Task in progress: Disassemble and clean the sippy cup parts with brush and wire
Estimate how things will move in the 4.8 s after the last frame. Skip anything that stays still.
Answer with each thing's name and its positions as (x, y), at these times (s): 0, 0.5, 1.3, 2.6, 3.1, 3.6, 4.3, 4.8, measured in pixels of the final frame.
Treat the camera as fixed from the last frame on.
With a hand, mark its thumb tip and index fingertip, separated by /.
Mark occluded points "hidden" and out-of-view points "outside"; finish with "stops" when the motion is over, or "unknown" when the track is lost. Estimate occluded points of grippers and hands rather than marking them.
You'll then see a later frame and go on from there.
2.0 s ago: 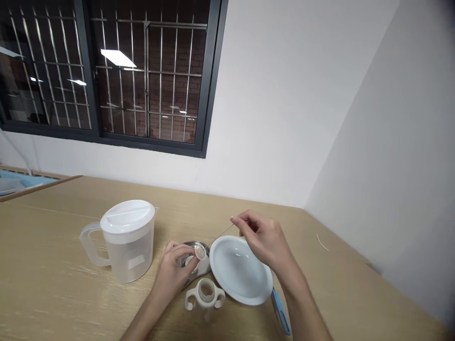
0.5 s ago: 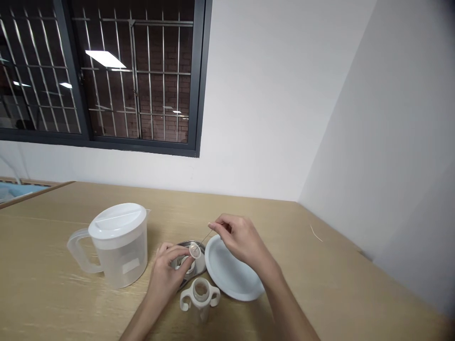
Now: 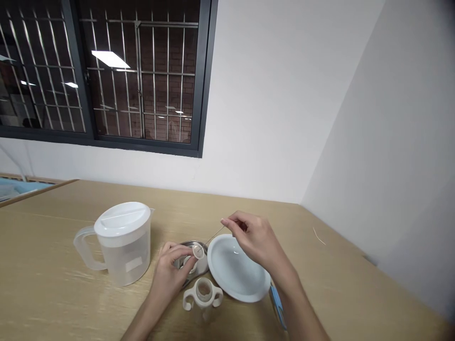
thin wire straw brush: (217, 232) (215, 232) (206, 237) (215, 232) (213, 234) (212, 234) (209, 236) (201, 240)
right hand: (225, 219)/(227, 231) (223, 220)/(226, 232) (212, 227)/(215, 239) (222, 222)/(230, 235) (217, 225)/(226, 238) (217, 224)/(223, 236) (214, 224)/(218, 237) (203, 235)/(203, 246)

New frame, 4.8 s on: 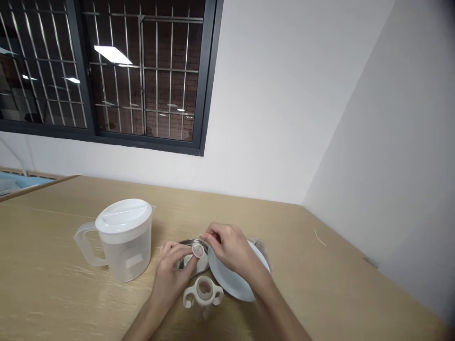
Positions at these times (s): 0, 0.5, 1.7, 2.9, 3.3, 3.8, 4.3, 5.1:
thin wire straw brush: (202, 239) (216, 231) (215, 233) (213, 234) (219, 230) (211, 235) (197, 240) (232, 222)
right hand: (204, 234)/(205, 245) (223, 219)/(227, 231) (220, 221)/(227, 234) (216, 224)/(220, 235) (224, 219)/(229, 232) (215, 224)/(220, 236) (203, 236)/(203, 246) (255, 206)/(258, 218)

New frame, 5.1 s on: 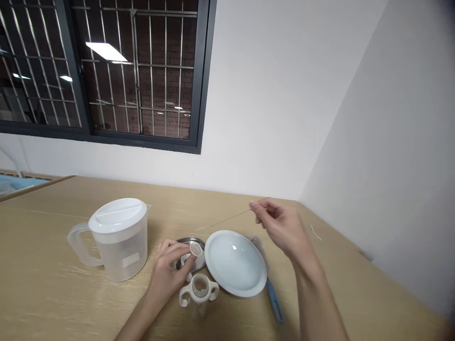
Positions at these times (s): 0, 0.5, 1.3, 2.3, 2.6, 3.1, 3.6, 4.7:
thin wire straw brush: (227, 219) (236, 211) (230, 214) (236, 218) (234, 221) (248, 259) (244, 266) (242, 268)
small round sippy cup spout piece: (196, 249) (181, 237) (181, 248) hidden hidden hidden hidden hidden
left hand: (194, 255)/(196, 251) (182, 243)/(181, 240) (184, 246)/(185, 246) (178, 239)/(179, 246) (177, 239)/(179, 250) (176, 238)/(179, 242) (178, 240)/(178, 254) (183, 245)/(179, 260)
right hand: (249, 203)/(253, 215) (263, 198)/(265, 209) (255, 200)/(258, 213) (249, 205)/(248, 211) (246, 212)/(244, 217) (266, 247)/(262, 253) (266, 269)/(263, 268) (280, 276)/(275, 280)

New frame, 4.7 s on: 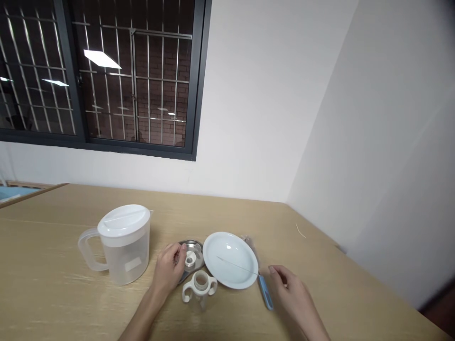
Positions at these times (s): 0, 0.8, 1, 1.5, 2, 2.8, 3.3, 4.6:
clear sippy cup with white handles: (200, 287) (200, 287) (200, 287) (200, 287) (202, 287) (200, 274) (185, 256) (188, 254)
bottle brush with blue handle: (259, 271) (260, 272) (265, 270) (275, 264) (288, 237) (247, 222) (244, 225) (243, 233)
left hand: (184, 246)/(180, 261) (191, 260)/(189, 273) (191, 269)/(194, 277) (185, 279)/(189, 284) (190, 288)/(190, 291) (187, 263)/(187, 270) (177, 241)/(172, 255) (193, 256)/(179, 248)
right hand: (269, 270)/(266, 274) (260, 280)/(265, 289) (267, 276)/(269, 283) (278, 270)/(279, 275) (289, 243)/(289, 249) (255, 228)/(252, 229) (249, 237)/(246, 236) (251, 237)/(245, 241)

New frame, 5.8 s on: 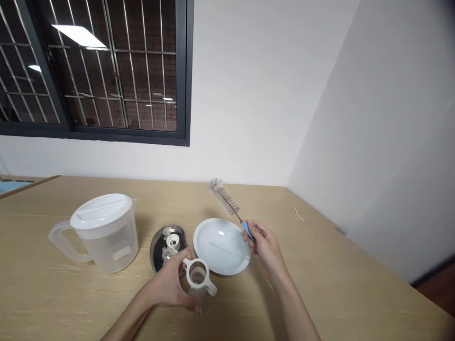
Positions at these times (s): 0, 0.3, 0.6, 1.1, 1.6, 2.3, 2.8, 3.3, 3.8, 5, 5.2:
clear sippy cup with white handles: (198, 281) (199, 285) (200, 284) (199, 284) (188, 257) (167, 236) (168, 238) (170, 241) (172, 243) stops
bottle brush with blue handle: (239, 217) (237, 218) (237, 218) (237, 219) (236, 220) (227, 245) (232, 245) (230, 250) (228, 251) (221, 250) (218, 250)
left hand: (200, 314)/(193, 270) (198, 312)/(192, 274) (198, 311)/(194, 268) (195, 312)/(201, 275) (192, 276)/(189, 246) (167, 239)/(168, 227) (166, 240)/(167, 228) (169, 242)/(172, 230) (167, 245)/(175, 233) (168, 244)/(173, 232) (164, 247)/(173, 234)
right hand: (248, 221)/(243, 225) (246, 221)/(241, 227) (246, 221)/(241, 228) (245, 221)/(241, 228) (246, 222)/(241, 229) (234, 245)/(235, 256) (240, 246)/(240, 257) (237, 250)/(236, 259) (236, 252)/(236, 263) (229, 252)/(237, 268) (226, 254)/(226, 261)

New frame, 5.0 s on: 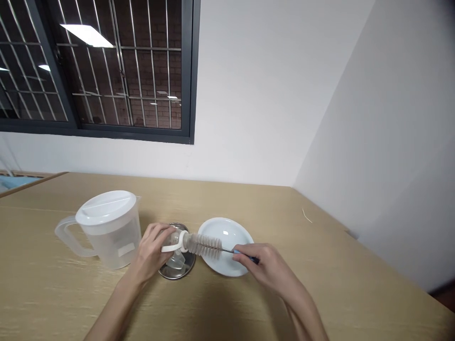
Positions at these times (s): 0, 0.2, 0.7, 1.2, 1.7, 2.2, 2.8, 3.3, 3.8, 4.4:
clear sippy cup with white handles: (174, 241) (173, 242) (181, 246) (184, 249) stops
bottle brush with blue handle: (226, 250) (223, 250) (217, 256) (223, 254) (225, 252) (224, 256) (225, 253) (224, 253) (230, 254) (228, 253)
left hand: (171, 242)/(177, 230) (167, 245)/(177, 232) (178, 247)/(184, 235) (177, 255)/(188, 238) (177, 256)/(186, 237) (180, 249)/(188, 236) (177, 252)/(187, 235) (183, 254)/(189, 237) (183, 258)/(191, 237) (181, 254)/(188, 248)
right hand: (235, 253)/(242, 270) (232, 255)/(231, 261) (225, 255)/(238, 274) (232, 254)/(244, 273) (236, 254)/(240, 268) (230, 253)/(238, 273) (235, 254)/(247, 271) (233, 252)/(242, 270) (241, 250)/(242, 258) (242, 249)/(243, 258)

